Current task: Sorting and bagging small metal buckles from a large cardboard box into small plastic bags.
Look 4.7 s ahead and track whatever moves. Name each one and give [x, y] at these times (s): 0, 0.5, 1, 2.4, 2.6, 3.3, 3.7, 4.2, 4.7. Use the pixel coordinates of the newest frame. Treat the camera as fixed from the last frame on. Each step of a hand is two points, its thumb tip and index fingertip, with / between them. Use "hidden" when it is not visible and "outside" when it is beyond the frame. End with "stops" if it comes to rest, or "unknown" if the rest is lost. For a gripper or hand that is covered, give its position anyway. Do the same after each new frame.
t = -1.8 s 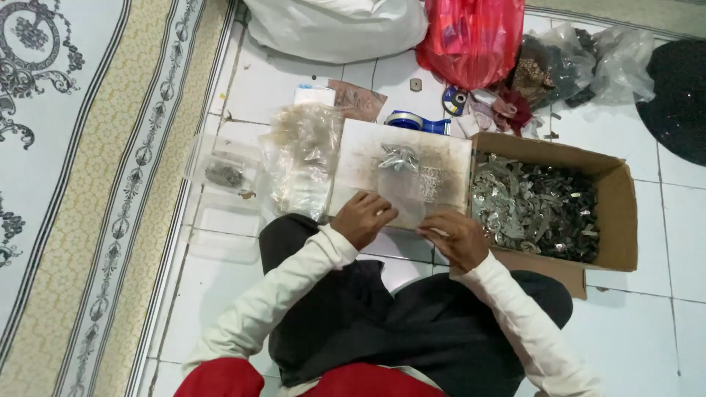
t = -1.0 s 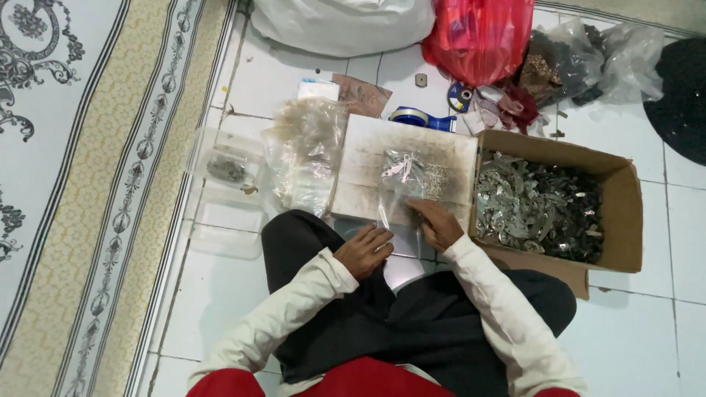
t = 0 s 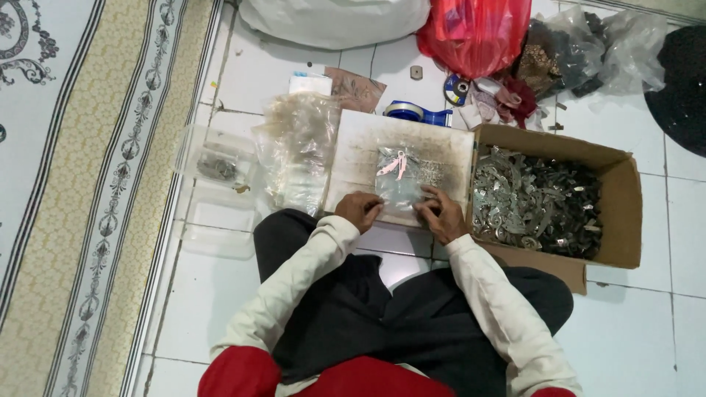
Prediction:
left hand: [383, 208]/[381, 203] [379, 199]/[374, 198] [380, 199]/[382, 189] [382, 197]/[383, 192] [382, 198]/[382, 194] [379, 207]/[379, 202] [381, 203]/[383, 196] [380, 194]/[384, 186] [384, 183]/[379, 174]
right hand: [418, 205]/[422, 186] [415, 203]/[429, 175] [413, 203]/[422, 177] [410, 199]/[418, 200] [409, 200]/[418, 200] [414, 203]/[409, 196] [405, 204]/[408, 198] [412, 192]/[414, 188] [411, 193]/[416, 184]

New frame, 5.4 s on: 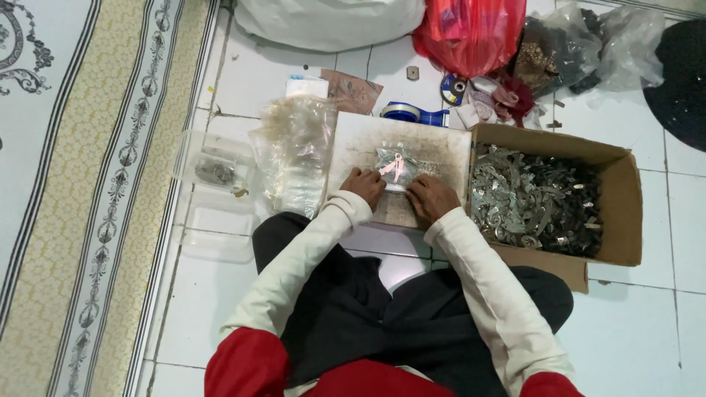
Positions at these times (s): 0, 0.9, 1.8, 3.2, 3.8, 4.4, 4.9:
left hand: [377, 194]/[380, 188] [382, 175]/[380, 172] [392, 194]/[394, 179] [389, 198]/[402, 177] stops
right hand: [408, 192]/[410, 190] [409, 177]/[414, 171] [391, 175]/[388, 152] [444, 116]/[439, 115] [443, 112]/[445, 113] [449, 119]/[450, 118] [452, 124]/[455, 119]

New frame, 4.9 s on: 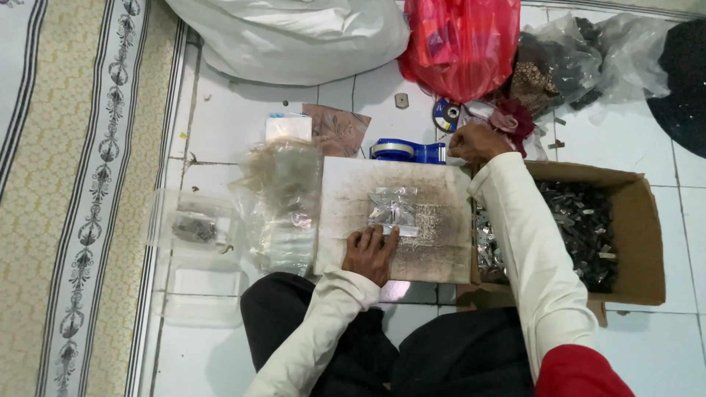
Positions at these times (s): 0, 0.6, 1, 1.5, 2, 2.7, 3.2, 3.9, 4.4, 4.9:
small clear plastic bag of metal buckles: [393, 211] [393, 212] [393, 211] [393, 211] [390, 220] [390, 226] [390, 226] [397, 223] [397, 220] [400, 216]
strip of clear tape: [445, 148] [447, 152] [452, 150] [465, 122] [397, 208] [390, 215] [384, 219] hidden hidden hidden
left hand: [384, 249]/[398, 229] [385, 249]/[397, 230] [387, 248]/[397, 230] [386, 249]/[397, 229] [386, 249]/[400, 232] [395, 259]/[393, 253] [398, 259]/[389, 259] [395, 257]/[400, 239] [391, 235]/[392, 227] [393, 233]/[394, 226]
right hand: [447, 156]/[450, 150] [442, 157]/[450, 147] [449, 161]/[449, 146] [468, 130]/[471, 121] [409, 225]/[397, 200] [402, 218]/[380, 195] [391, 220]/[380, 200] [411, 192]/[403, 178] [404, 241]/[407, 215] [408, 242]/[408, 234]

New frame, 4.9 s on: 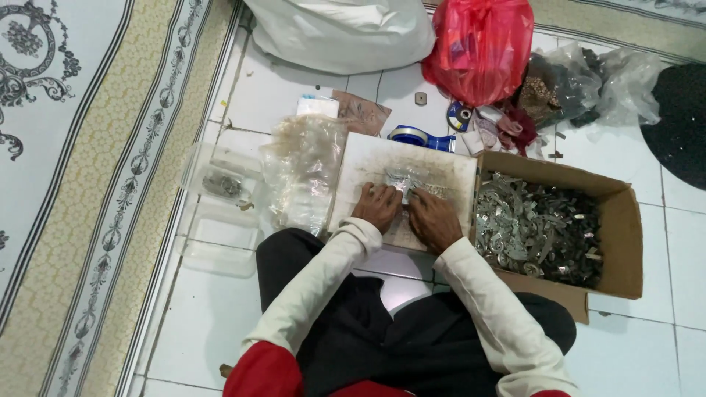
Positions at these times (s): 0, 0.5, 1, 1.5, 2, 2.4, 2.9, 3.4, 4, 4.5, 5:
small clear plastic bag of metal buckles: [406, 184] [426, 194] [391, 193] [274, 182] [227, 162] [226, 164] [222, 173] stops
left hand: [397, 204]/[399, 196] [413, 183]/[415, 183] [378, 194]/[376, 192] [257, 187]/[257, 184] [214, 160]/[198, 140] [210, 170]/[209, 166] [200, 179]/[192, 170] [301, 215]/[300, 216] [430, 229]/[432, 224] [470, 226]/[474, 231] [475, 230]/[475, 231]
right hand: [410, 210]/[411, 202] [432, 201]/[454, 177] [402, 196]/[401, 193] [280, 179]/[283, 165] [229, 158]/[226, 159] [215, 158]/[220, 156] [220, 164]/[233, 151] [341, 182]/[342, 179] [522, 227]/[524, 223] [516, 234]/[508, 229] [512, 236]/[510, 224]

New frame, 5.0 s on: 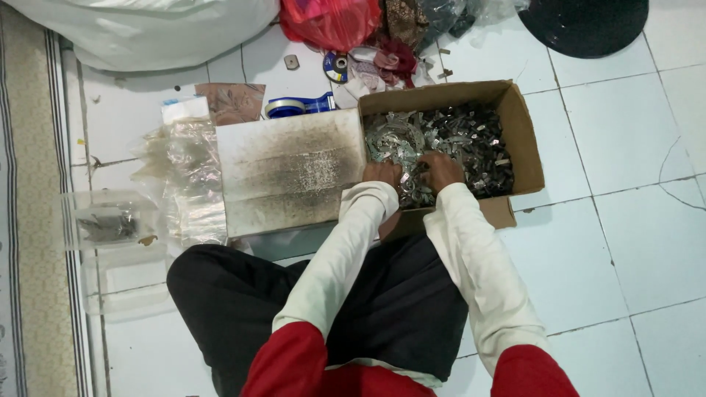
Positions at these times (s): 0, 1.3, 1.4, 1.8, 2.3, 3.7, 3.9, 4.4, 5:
curved silver metal buckle: hidden hidden hidden [407, 165] [317, 176] [269, 177] stops
curved silver metal buckle: hidden [426, 175] [421, 177] [420, 164] [347, 175] [289, 179] stops
left hand: [391, 181]/[392, 181] [400, 176]/[403, 168] [410, 170]/[411, 164] [406, 162]/[407, 157] [317, 166]/[317, 161] [393, 181]/[396, 176] [389, 182]/[394, 179] [395, 180]/[394, 184] [398, 186]/[402, 183]
right hand: [424, 175]/[419, 164] [425, 176]/[429, 170] [417, 179]/[426, 170] [417, 169]/[418, 162] [349, 174]/[352, 166] [406, 172]/[408, 169] [407, 170]/[406, 169] [423, 165]/[418, 159] [457, 163]/[456, 167]

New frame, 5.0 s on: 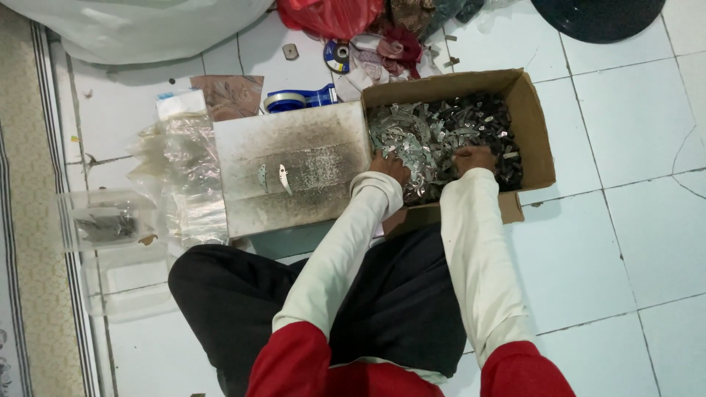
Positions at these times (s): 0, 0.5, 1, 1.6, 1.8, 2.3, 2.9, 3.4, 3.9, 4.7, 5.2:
curved silver metal buckle: hidden hidden hidden [377, 157] [318, 164] [297, 164] stops
curved silver metal buckle: hidden hidden hidden [430, 130] [367, 159] [309, 166] stops
left hand: [396, 176]/[401, 173] [397, 174]/[397, 176] [398, 170]/[402, 171] [376, 147]/[377, 139] [322, 155]/[321, 145] [297, 160]/[296, 154] [423, 168]/[426, 162] [444, 161]/[437, 162] [438, 157]/[438, 154] [423, 154]/[426, 153] [419, 154]/[425, 144]
right hand: [458, 151]/[456, 155] [447, 153]/[457, 159] [453, 149]/[451, 149] [432, 138]/[434, 130] [370, 159]/[374, 148] [316, 165]/[318, 157] [473, 151]/[471, 147] [462, 152]/[452, 151] [459, 158]/[451, 161] [454, 158]/[459, 161] [448, 151]/[447, 146]

